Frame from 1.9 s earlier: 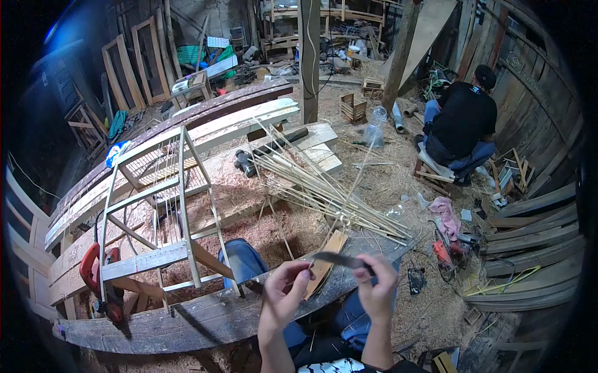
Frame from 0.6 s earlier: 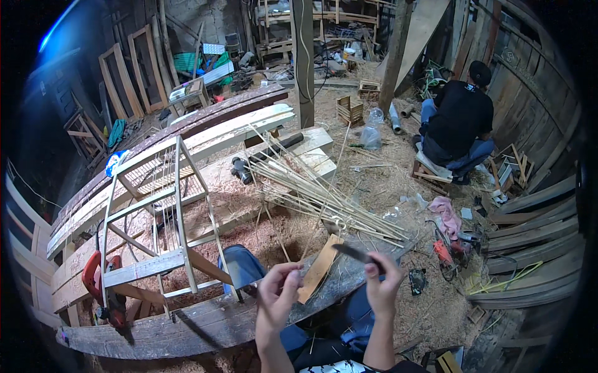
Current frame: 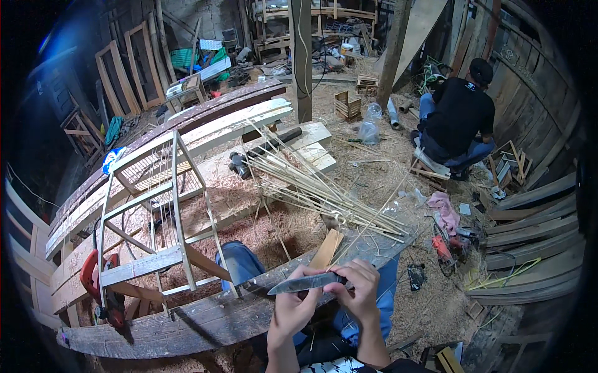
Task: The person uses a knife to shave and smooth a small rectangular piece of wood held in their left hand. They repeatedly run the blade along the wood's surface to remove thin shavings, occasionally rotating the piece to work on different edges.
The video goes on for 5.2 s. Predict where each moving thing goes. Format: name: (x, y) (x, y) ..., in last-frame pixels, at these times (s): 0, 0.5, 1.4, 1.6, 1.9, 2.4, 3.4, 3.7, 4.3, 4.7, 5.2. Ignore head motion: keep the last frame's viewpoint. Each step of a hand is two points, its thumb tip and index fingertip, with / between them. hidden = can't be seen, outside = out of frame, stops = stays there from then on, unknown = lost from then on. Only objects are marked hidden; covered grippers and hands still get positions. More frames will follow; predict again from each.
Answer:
knife with dark handle: (311, 282) (364, 243) (321, 268) (342, 257) (330, 262) (322, 269) (358, 271) (407, 244) (305, 275) (320, 274) (328, 271)
thin bamboo stick: (371, 220) (339, 232) (356, 226) (360, 226) (360, 235) (358, 234) (363, 255) (363, 271) (351, 228) (362, 206) (356, 194)
left hand: (320, 281)/(323, 273) (303, 283)/(306, 278) (311, 276)/(312, 267) (309, 278)/(307, 269) (315, 283)/(315, 270) (317, 281)/(318, 274) (336, 284)/(337, 277) (332, 290)/(333, 286) (314, 276)/(317, 268) (318, 283)/(321, 281) (316, 276)/(322, 268)
right hand: (319, 289)/(334, 272) (367, 251)/(377, 246) (328, 276)/(339, 261) (348, 266)/(359, 253) (337, 270)/(350, 257) (327, 276)/(340, 263) (338, 272)/(344, 268) (385, 251)/(383, 257) (317, 283)/(325, 266) (333, 278)/(343, 262) (333, 278)/(345, 260)

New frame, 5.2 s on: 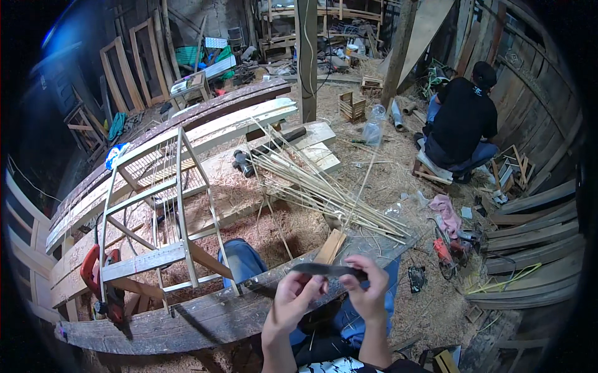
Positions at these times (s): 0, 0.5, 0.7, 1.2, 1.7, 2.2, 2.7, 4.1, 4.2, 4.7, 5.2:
knife with dark handle: (330, 270) (308, 283) (316, 275) (326, 271) (311, 287) (406, 239) (308, 281) (309, 287) (311, 289) (360, 262) (327, 274)
thin bamboo stick: (360, 194) (377, 204) (374, 202) (361, 213) (384, 208) (334, 237) (376, 204) (387, 189) (389, 193) (351, 212) (350, 185)
left hand: (318, 275)/(324, 268) (320, 283)/(324, 278) (323, 284)/(324, 278) (320, 278)/(325, 274) (322, 285)/(327, 277) (272, 293)/(278, 286) (318, 279)/(319, 270) (318, 286)/(322, 278) (320, 288)/(323, 280) (310, 284)/(315, 281) (308, 275)/(312, 268)
right hand: (335, 277)/(347, 260) (318, 291)/(330, 267) (332, 278)/(341, 261) (335, 278)/(351, 265) (322, 293)/(343, 281) (409, 247)/(414, 255) (320, 290)/(340, 278) (320, 293)/(340, 280) (322, 296)/(342, 281) (358, 263)/(371, 264) (332, 280)/(350, 270)

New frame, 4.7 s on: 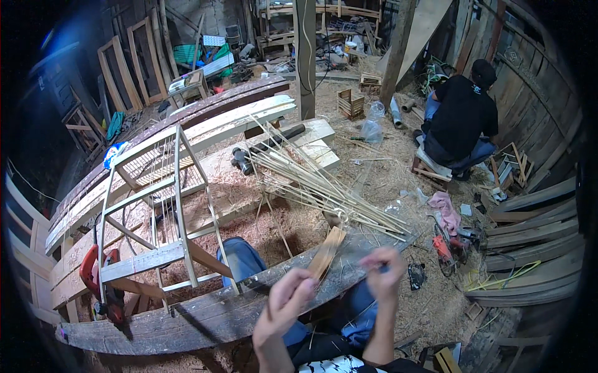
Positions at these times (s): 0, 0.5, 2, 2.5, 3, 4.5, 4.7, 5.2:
knife with dark handle: (360, 260) (327, 273) (402, 237) (321, 285) (348, 259) (326, 270) (333, 266) (399, 241)
thin bamboo stick: (350, 210) (350, 182) (386, 208) (332, 184) (355, 243) (359, 242) (356, 246) (311, 249)
left hand: (310, 283)/(315, 279) (308, 273)/(312, 266) (304, 290)/(307, 296) (304, 267)/(308, 264) (310, 281)/(316, 272) (324, 281)/(325, 278) (322, 280)/(324, 273) (284, 276)/(288, 270)
right hand: (358, 261)/(371, 262) (333, 279)/(351, 268) (397, 247)/(409, 251) (326, 289)/(348, 275) (348, 268)/(370, 263) (333, 278)/(360, 270) (338, 277)/(365, 269) (398, 250)/(414, 254)

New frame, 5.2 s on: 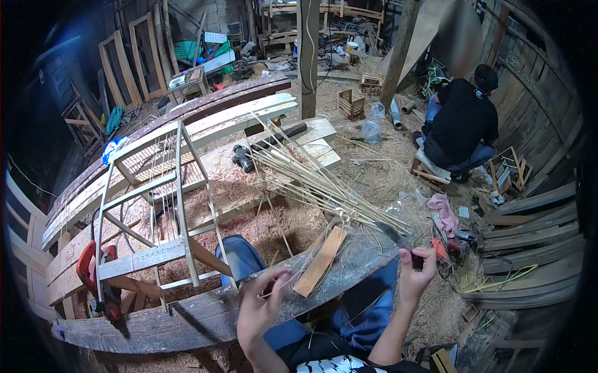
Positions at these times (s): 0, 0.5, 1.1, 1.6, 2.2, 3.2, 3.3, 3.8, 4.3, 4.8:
knife with dark handle: (400, 242) (327, 264) (396, 240) (314, 273) (404, 242) (325, 281) (325, 281) (406, 236) (352, 257) (358, 266)
thin bamboo stick: (313, 248) (345, 250) (310, 252) (362, 231) (326, 251) (361, 252) (361, 252) (320, 265) (360, 230) (365, 247)
left hand: (285, 275)/(289, 269) (309, 279)/(314, 269) (277, 279)/(279, 273) (320, 275)/(325, 266) (294, 281)/(297, 272) (321, 289)/(327, 282) (321, 289)/(327, 282) (294, 291)/(302, 278) (321, 280)/(329, 266) (334, 278)/(339, 269)
right hand: (400, 250)/(414, 255) (335, 274)/(360, 266) (394, 250)/(409, 253) (321, 282)/(343, 272) (406, 253)/(414, 257) (334, 287)/(359, 275) (335, 287)/(359, 275) (399, 252)/(411, 256) (348, 267)/(360, 256) (341, 267)/(343, 266)

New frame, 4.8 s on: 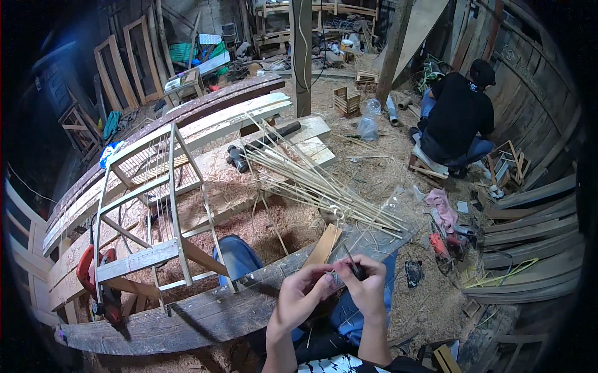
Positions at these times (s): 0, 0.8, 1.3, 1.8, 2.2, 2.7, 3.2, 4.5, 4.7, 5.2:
knife with dark handle: (353, 264) (313, 286) (397, 244) (314, 275) (323, 277) (327, 275) (350, 265) (317, 263) (314, 267) (314, 273)
thin bamboo stick: (360, 244) (368, 238) (337, 233) (361, 234) (362, 248) (360, 246) (352, 230) (348, 227) (349, 229) (363, 234)
left hand: (329, 276)/(334, 267) (325, 287)/(327, 279) (306, 276)/(307, 271) (317, 281)/(320, 273) (327, 286)/(328, 277) (326, 287)/(330, 281) (318, 277)/(323, 270) (327, 273)/(329, 262) (322, 273)/(325, 263) (319, 282)/(323, 274)
right hand: (336, 265)/(338, 265) (323, 295)/(331, 266) (393, 250)/(397, 246) (318, 284)/(328, 263) (326, 289)/(330, 261) (342, 275)/(349, 248) (350, 275)/(353, 254) (330, 274)/(332, 255) (325, 277)/(328, 257) (325, 282)/(330, 258)

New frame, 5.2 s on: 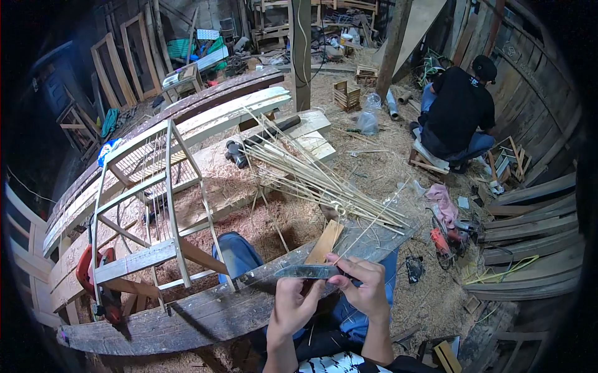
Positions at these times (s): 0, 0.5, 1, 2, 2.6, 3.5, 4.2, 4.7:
knife with dark handle: (315, 271) (313, 273) (378, 243) (372, 251) (354, 243) (335, 267) (315, 277) (307, 300)
thin bamboo stick: (364, 230) (358, 237) (337, 219) (330, 231) (295, 226) (336, 246) (354, 253) (295, 242)
left hand: (320, 280)/(324, 272) (314, 281)/(319, 273) (297, 276)/(300, 262) (326, 278)/(331, 275) (304, 263)/(315, 248) (330, 276)/(337, 267) (322, 286)/(327, 278) (291, 255)/(302, 254)
right hand: (326, 280)/(331, 256) (326, 279)/(334, 249) (380, 254)/(380, 236) (349, 257)/(348, 256) (350, 258)/(360, 242) (339, 276)/(348, 256) (325, 290)/(335, 262) (318, 309)/(336, 279)

